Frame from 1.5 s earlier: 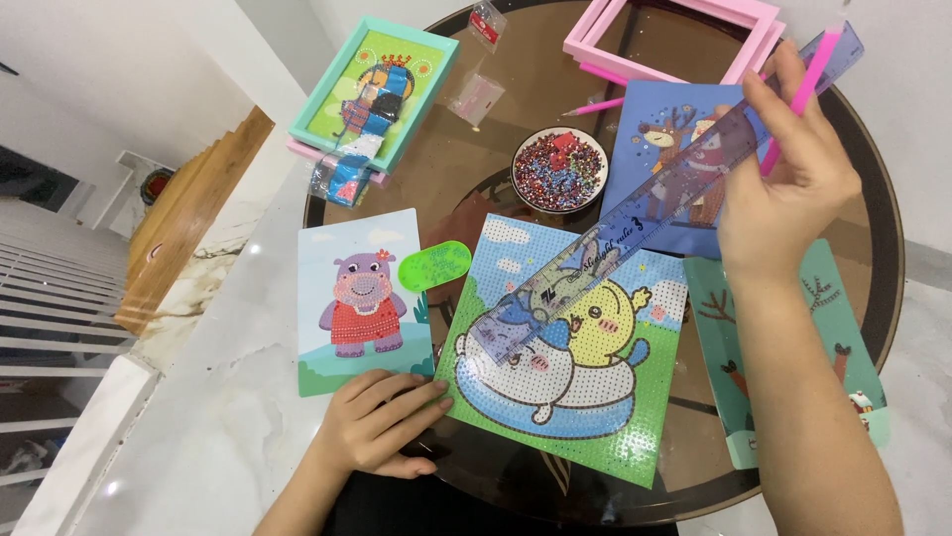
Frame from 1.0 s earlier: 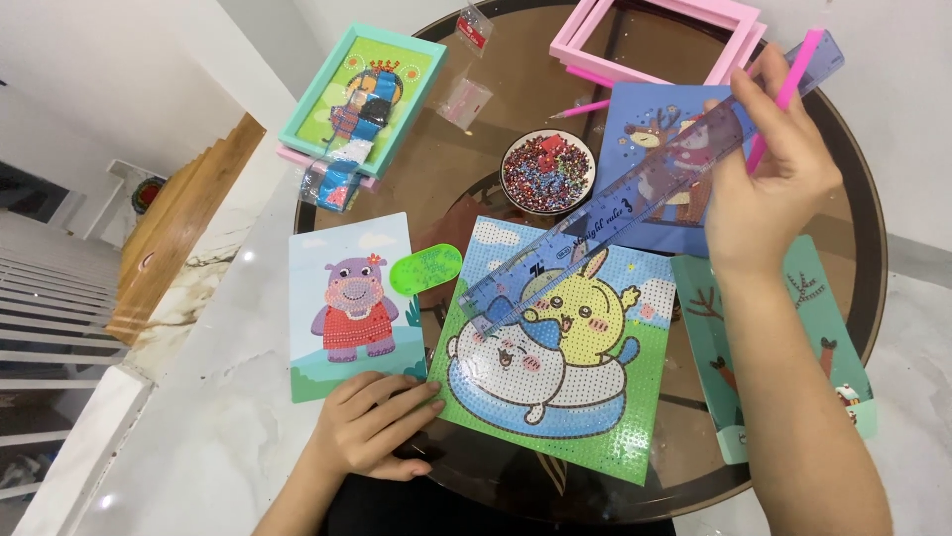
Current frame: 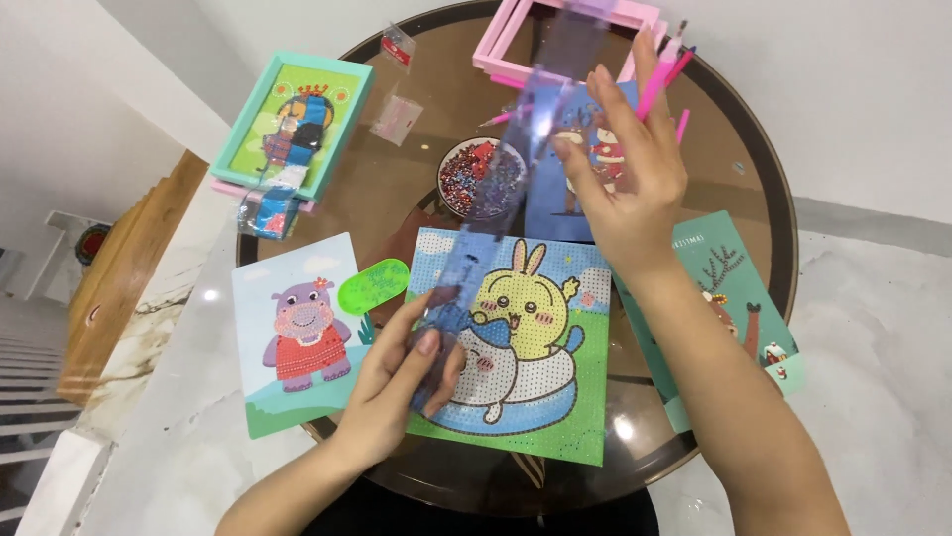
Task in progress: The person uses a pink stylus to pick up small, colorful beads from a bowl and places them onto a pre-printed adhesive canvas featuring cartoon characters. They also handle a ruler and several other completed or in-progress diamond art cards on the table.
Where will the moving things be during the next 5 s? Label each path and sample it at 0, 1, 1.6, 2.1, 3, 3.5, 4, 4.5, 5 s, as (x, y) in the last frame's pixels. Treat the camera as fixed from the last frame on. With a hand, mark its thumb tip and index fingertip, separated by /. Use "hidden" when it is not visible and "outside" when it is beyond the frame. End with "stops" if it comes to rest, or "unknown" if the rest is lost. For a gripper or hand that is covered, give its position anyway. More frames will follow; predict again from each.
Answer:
translucent purple ruler: (506, 182) (199, 440) (199, 443) (197, 451) (185, 467) (172, 482) (171, 458) (181, 439) (163, 471)
pink stylus pen: (659, 74) (594, 136) (633, 120) (645, 116) (617, 124) (585, 133) (548, 148) (519, 168) (497, 184)
left hand: (433, 343)/(452, 295) (274, 442)/(315, 416) (283, 440)/(327, 426) (284, 444)/(326, 431) (277, 447)/(317, 436) (274, 450)/(318, 437) (282, 427)/(319, 414) (285, 425)/(334, 411) (264, 448)/(314, 427)
right hand: (567, 132)/(601, 77) (589, 137)/(570, 117) (646, 113)/(622, 111) (661, 109)/(646, 106) (629, 118)/(617, 119) (590, 130)/(579, 126) (550, 155)/(537, 145) (526, 183)/(508, 173) (511, 213)/(483, 201)

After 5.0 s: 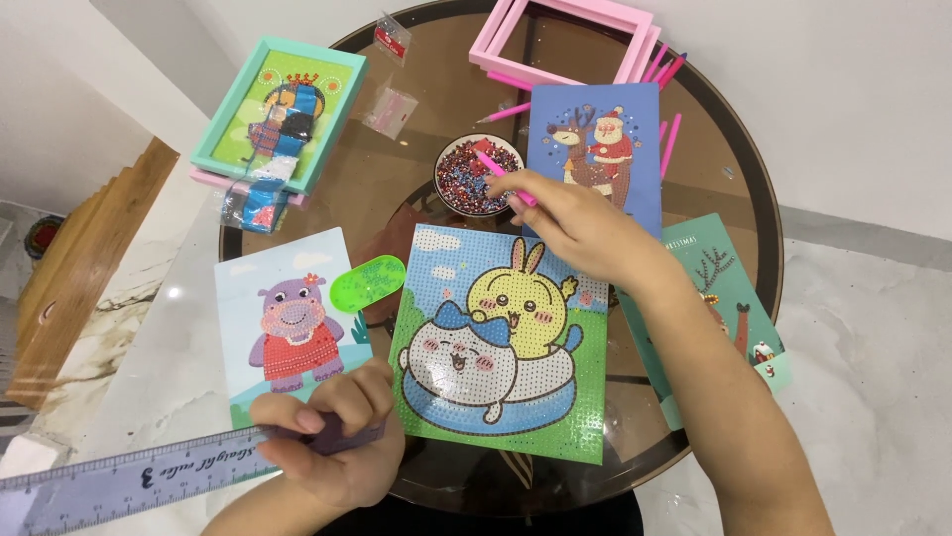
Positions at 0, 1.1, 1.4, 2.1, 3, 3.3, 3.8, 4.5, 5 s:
translucent purple ruler: (161, 475) (160, 498) (170, 506) (285, 491) (327, 471) (325, 471) (347, 483) (332, 460) (319, 472)
pink stylus pen: (504, 177) (671, 69) (746, 69) (720, 64) (703, 66) (705, 67) (690, 66) (659, 71) (648, 77)
left hand: (269, 448)/(321, 426) (257, 464)/(309, 437) (254, 472)/(295, 438) (277, 501)/(283, 492) outside/(357, 485) (301, 534)/(325, 503) (321, 532)/(335, 511) (288, 522)/(347, 478) (289, 513)/(338, 473)
right hand: (519, 207)/(488, 194) (652, 118)/(637, 81) (721, 114)/(724, 61) (695, 116)/(697, 60) (680, 117)/(677, 67) (682, 116)/(678, 68) (682, 115)/(675, 70) (665, 117)/(652, 71) (653, 121)/(640, 78)

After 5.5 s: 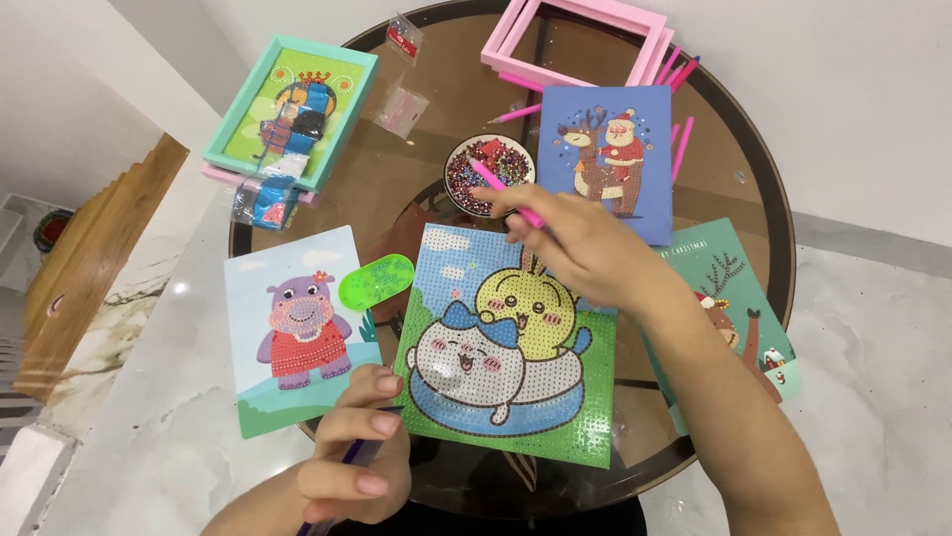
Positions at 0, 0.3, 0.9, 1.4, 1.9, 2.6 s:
pink stylus pen: (504, 192) (497, 200) (495, 208) stops
left hand: (305, 515)/(378, 479) (306, 513)/(383, 481) (299, 519)/(369, 487) (290, 526)/(326, 495) (284, 527)/(328, 495) (286, 527)/(334, 492)
right hand: (516, 224)/(489, 206) (504, 235)/(492, 233) (502, 242)/(494, 243) stops

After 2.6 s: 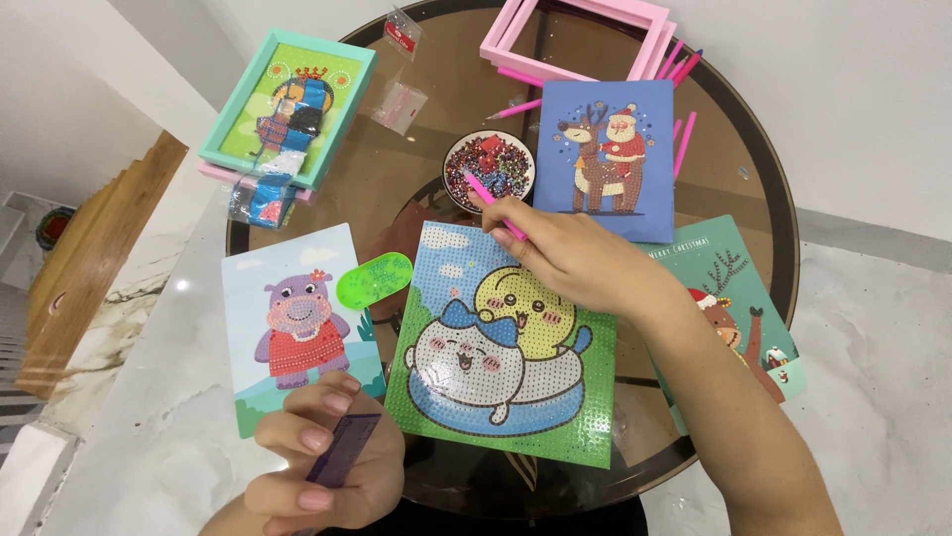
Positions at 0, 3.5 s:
pink stylus pen: (492, 204) (447, 275)
left hand: (277, 527)/(326, 491) (330, 347)/(340, 365)
right hand: (500, 239)/(489, 237) (438, 329)/(437, 318)

